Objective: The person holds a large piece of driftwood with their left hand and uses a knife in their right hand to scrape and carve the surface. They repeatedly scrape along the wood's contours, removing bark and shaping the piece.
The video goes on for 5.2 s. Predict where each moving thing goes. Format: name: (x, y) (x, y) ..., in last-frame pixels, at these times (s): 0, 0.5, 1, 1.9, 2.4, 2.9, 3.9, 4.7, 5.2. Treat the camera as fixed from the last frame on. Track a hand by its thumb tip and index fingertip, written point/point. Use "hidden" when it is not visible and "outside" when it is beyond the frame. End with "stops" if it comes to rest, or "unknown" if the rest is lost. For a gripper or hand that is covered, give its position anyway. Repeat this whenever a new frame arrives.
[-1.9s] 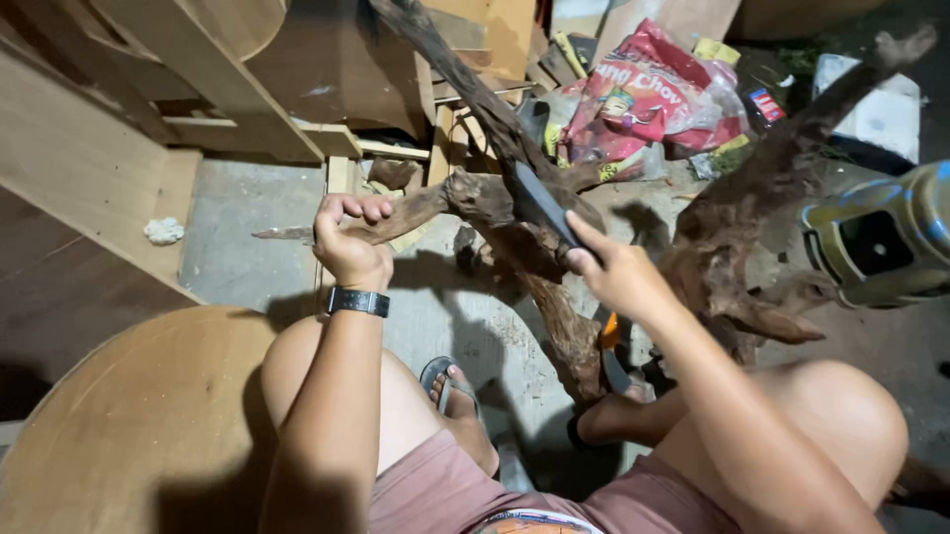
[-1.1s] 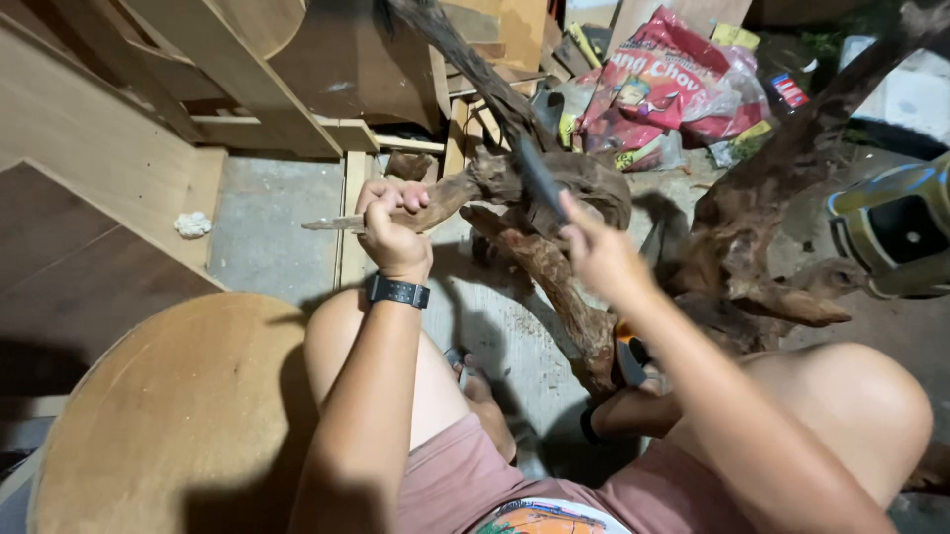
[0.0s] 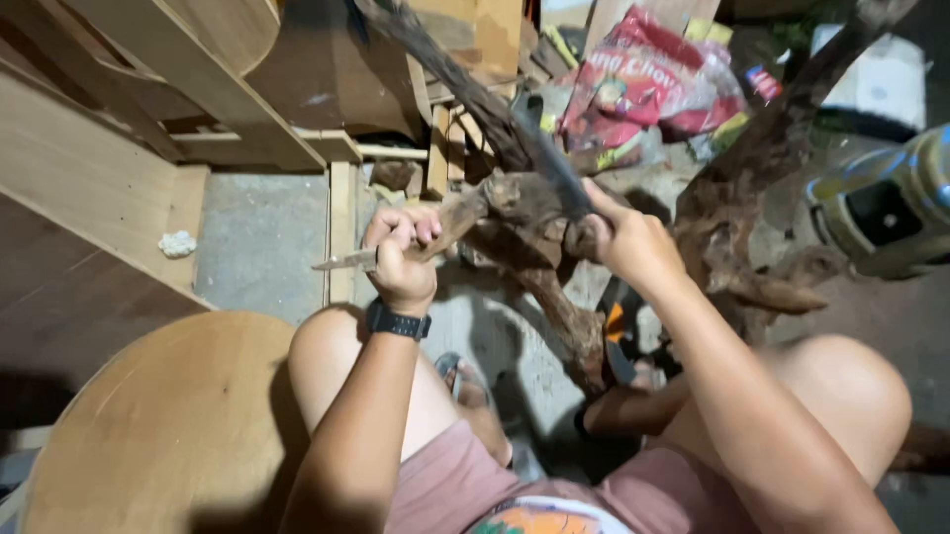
curved driftwood piece with a pointed tip: (534, 217) (551, 223) (568, 210) (570, 218) (563, 213) (572, 215) (589, 219) (570, 219) (566, 224)
dark gray wire brush: (558, 174) (551, 191) (603, 183) (563, 194) (598, 176) (608, 178) (624, 189) (573, 186) (615, 197)
left hand: (407, 226)/(413, 242) (406, 227)/(411, 243) (416, 218)/(418, 233) (430, 209)/(436, 228) (431, 213)/(437, 234) (453, 219)/(461, 243) (464, 219)/(469, 243) (428, 226)/(433, 245) (411, 234)/(416, 246)
right hand: (592, 221)/(581, 182) (582, 247)/(567, 207) (627, 226)/(616, 188) (595, 268)/(588, 216) (619, 241)/(611, 190) (624, 246)/(614, 197) (647, 240)/(642, 197) (639, 235)/(628, 190) (631, 250)/(623, 203)

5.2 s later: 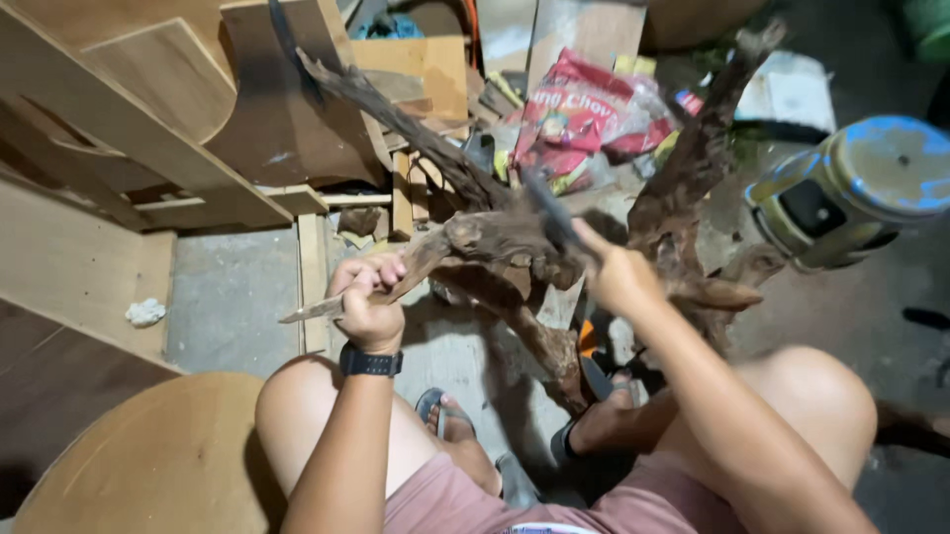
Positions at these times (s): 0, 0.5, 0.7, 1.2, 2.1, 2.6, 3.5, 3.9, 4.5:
curved driftwood piece with a pointed tip: (514, 252) (504, 254) (492, 259) (494, 272) (486, 222) (496, 222) (495, 236) (483, 238) (460, 213)
dark gray wire brush: (558, 223) (612, 229) (605, 201) (577, 215) (513, 211) (503, 185) (505, 173) (498, 207) (485, 209)
left hand: (370, 277)/(376, 288) (324, 264)/(336, 273) (301, 258)/(322, 259) (303, 255)/(321, 263) (380, 235)/(388, 250) (376, 237)/(383, 253) (407, 246)/(416, 266) (394, 248)/(402, 267) (369, 186)/(384, 185)
right hand: (580, 269)/(566, 227) (628, 263)/(621, 231) (625, 243)/(621, 218) (593, 254)/(592, 230) (518, 254)/(517, 210) (522, 235)/(512, 195) (506, 217)/(507, 178) (513, 249)/(506, 212) (490, 257)/(495, 212)

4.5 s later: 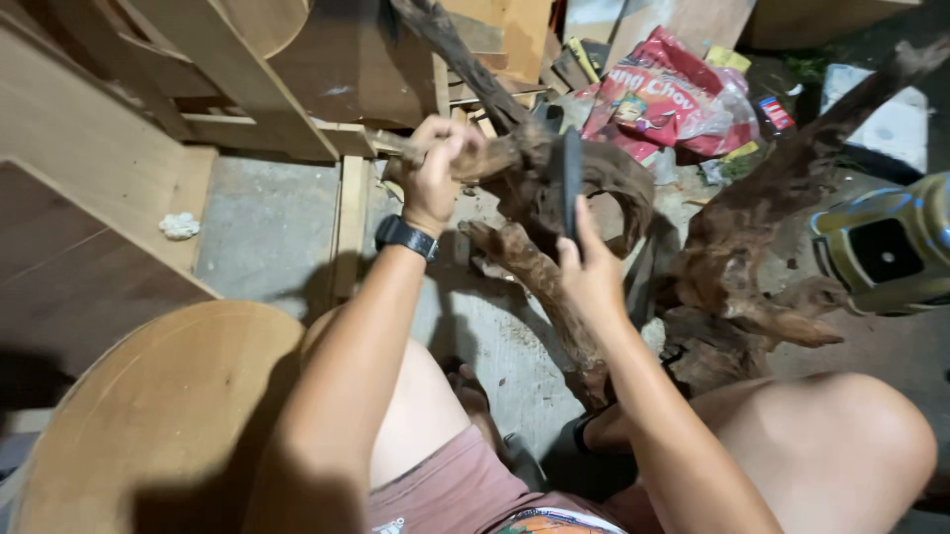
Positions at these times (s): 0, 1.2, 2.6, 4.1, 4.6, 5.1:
curved driftwood piece with a pointed tip: (552, 185) (556, 221) (558, 225) (557, 220) (556, 215) (552, 223)
dark gray wire brush: (572, 185) (547, 189) (538, 217) (574, 201) (567, 158) (598, 166)
left hand: (462, 137)/(476, 139) (384, 151)/(406, 171) (385, 149)/(407, 168) (391, 153)/(410, 173) (340, 128)/(374, 172) (322, 139)/(352, 183)
right hand: (565, 238)/(581, 190) (559, 228)/(581, 201) (523, 265)/(545, 231) (553, 247)/(585, 218) (551, 207)/(571, 180) (582, 207)/(606, 182)

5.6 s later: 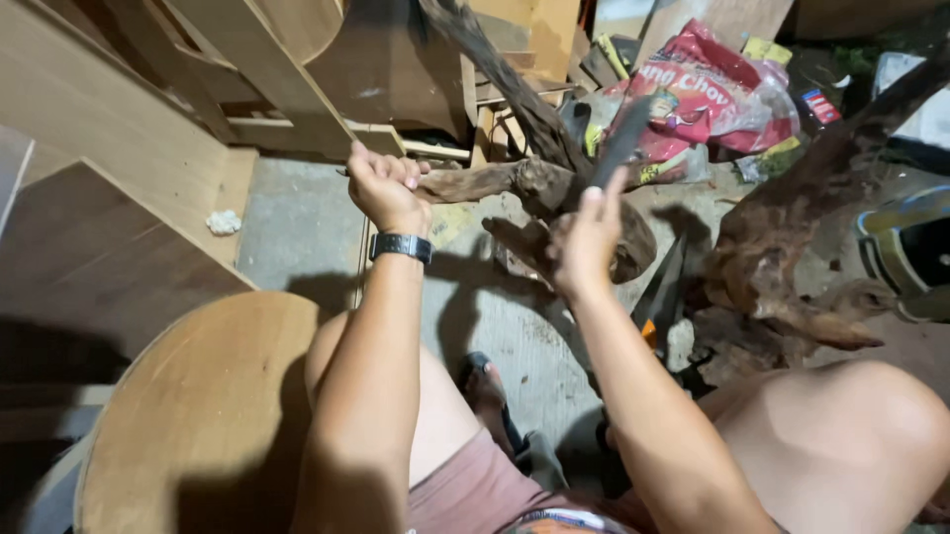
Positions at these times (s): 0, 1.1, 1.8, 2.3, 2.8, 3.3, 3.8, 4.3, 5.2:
curved driftwood piece with a pointed tip: (567, 208) (583, 208) (584, 204) (578, 199) (578, 190) (595, 185) (597, 183) (594, 179) (603, 184)
dark gray wire brush: (613, 154) (567, 179) (621, 190) (615, 174) (635, 167) (653, 156) (651, 147) (651, 138) (630, 168)
left hand: (356, 140)/(379, 181) (366, 136)/(389, 174) (369, 133)/(395, 170) (366, 142)/(394, 168) (372, 138)/(401, 166) (377, 130)/(411, 158) (382, 128)/(413, 152) (387, 124)/(418, 145) (386, 127)/(413, 157)
right hand: (598, 190)/(621, 168) (555, 217)/(584, 189) (599, 234)/(630, 203) (589, 211)/(622, 184) (608, 202)/(641, 177) (620, 200)/(656, 175) (622, 191)/(655, 166) (617, 183)/(653, 155) (610, 209)/(637, 185)

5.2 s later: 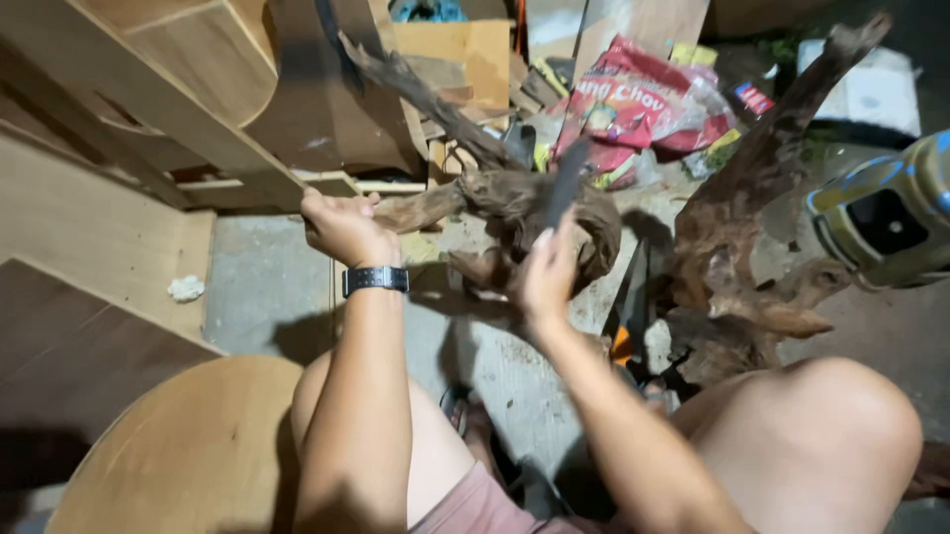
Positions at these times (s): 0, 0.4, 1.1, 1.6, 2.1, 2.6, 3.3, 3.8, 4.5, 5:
curved driftwood piece with a pointed tip: (531, 212) (539, 216) (536, 210) (534, 211) (531, 220) (539, 224) (532, 234) (529, 240) (547, 269) (543, 264)
dark gray wire brush: (563, 190) (515, 228) (551, 206) (581, 173) (558, 167) (565, 166) (543, 207) (551, 192) (528, 262) (538, 261)
left hand: (308, 188)/(339, 213) (309, 186)/(342, 210) (323, 187)/(361, 205) (321, 179)/(354, 207) (321, 187)/(352, 224) (322, 177)/(350, 213) (320, 179)/(342, 215) (309, 181)/(330, 217) (307, 195)/(319, 232) (315, 183)/(327, 221)
right hand: (550, 232)/(572, 205) (505, 269)/(525, 231) (538, 238)/(569, 211) (560, 216)/(589, 186) (547, 212)/(571, 178) (555, 208)/(572, 181) (547, 253)/(558, 210) (566, 236)/(568, 200) (542, 313)/(546, 269) (550, 312)/(555, 264)

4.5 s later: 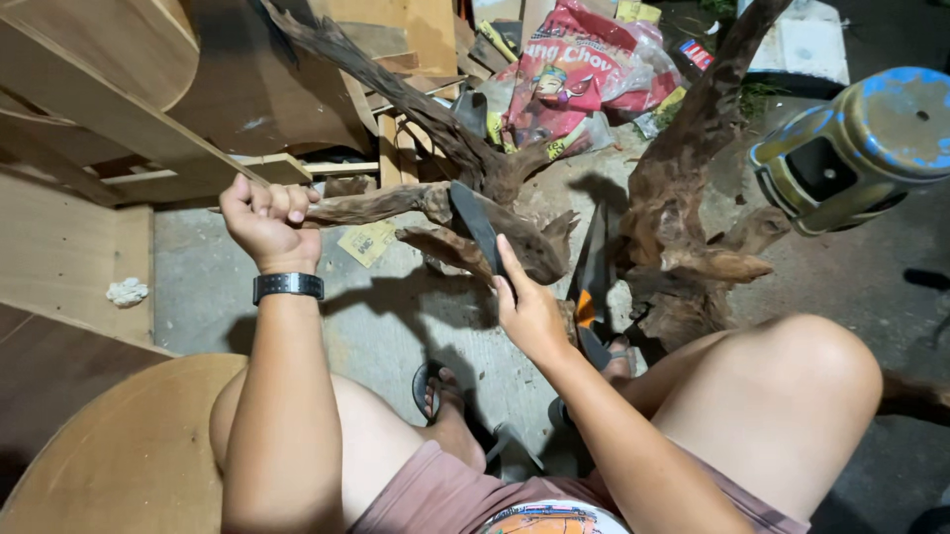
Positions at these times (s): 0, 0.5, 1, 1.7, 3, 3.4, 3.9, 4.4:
curved driftwood piece with a pointed tip: (502, 237) (497, 233) (492, 228) (484, 233) (461, 217) (461, 218) (468, 212) (462, 220)
dark gray wire brush: (481, 231) (491, 230) (562, 210) (530, 208) (473, 166) (471, 164) (519, 196) (491, 195)
left hand: (239, 177)/(257, 216) (246, 163)/(264, 204) (266, 130)/(283, 176) (280, 135)/(297, 176) (251, 159)/(284, 195) (258, 153)/(289, 197) (310, 163)/(320, 175) (265, 170)/(296, 197)
right hand: (499, 282)/(500, 237) (506, 280)/(508, 232) (578, 259)/(580, 227) (549, 259)/(552, 223) (501, 210)/(496, 175) (499, 209)/(493, 175) (555, 226)/(543, 197) (524, 226)/(515, 193)

